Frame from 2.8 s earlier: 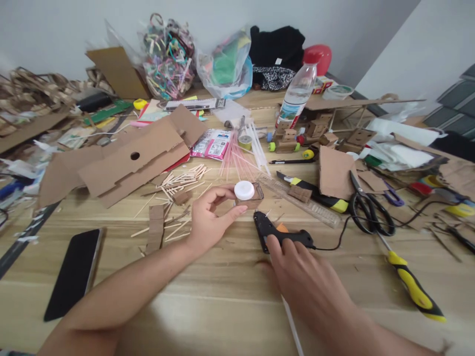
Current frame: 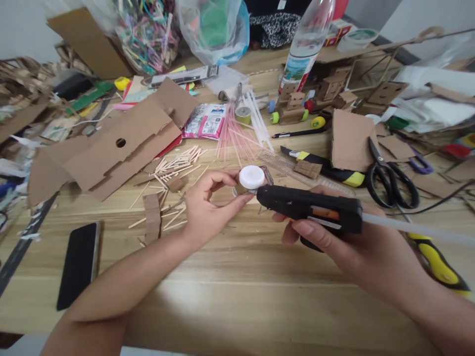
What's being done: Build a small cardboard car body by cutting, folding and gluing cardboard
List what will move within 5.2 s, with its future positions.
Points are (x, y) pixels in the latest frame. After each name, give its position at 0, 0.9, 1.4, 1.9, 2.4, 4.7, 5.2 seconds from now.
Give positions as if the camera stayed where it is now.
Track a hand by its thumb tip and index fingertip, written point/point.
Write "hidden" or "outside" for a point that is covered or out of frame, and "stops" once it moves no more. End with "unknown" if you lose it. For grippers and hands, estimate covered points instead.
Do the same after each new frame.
black hot glue gun: (312, 209) (323, 212) (328, 205) (329, 207) (335, 210) hidden (304, 239)
left hand: (253, 192)/(234, 187) (249, 191)/(226, 185) (248, 193)/(224, 187) (247, 192)/(223, 187) (247, 192)/(222, 186) (251, 198)/(223, 189) (250, 197)/(221, 189)
right hand: (289, 221)/(287, 226) (291, 220)/(298, 210) (297, 214)/(305, 208) (300, 219)/(304, 209) (306, 216)/(306, 205) unknown

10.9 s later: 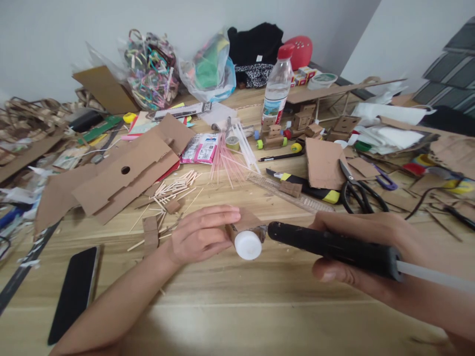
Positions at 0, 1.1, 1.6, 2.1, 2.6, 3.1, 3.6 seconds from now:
small cardboard car body with white wheels: (246, 230) (244, 230) (247, 233) (251, 230) (254, 231) (250, 228) (242, 221)
black hot glue gun: (332, 247) (329, 247) (331, 251) (335, 247) (330, 245) (324, 240) (323, 221)
left hand: (232, 241)/(225, 243) (232, 240)/(223, 240) (234, 244)/(227, 243) (242, 244)/(234, 242) (244, 236)/(246, 241) (246, 237)/(241, 238) (240, 227)/(240, 218)
right hand: (308, 263)/(322, 258) (308, 266)/(321, 260) (297, 269)/(322, 265) (307, 267)/(320, 261) (302, 263)/(314, 259) (293, 261)/(309, 256) (276, 222)/(287, 219)

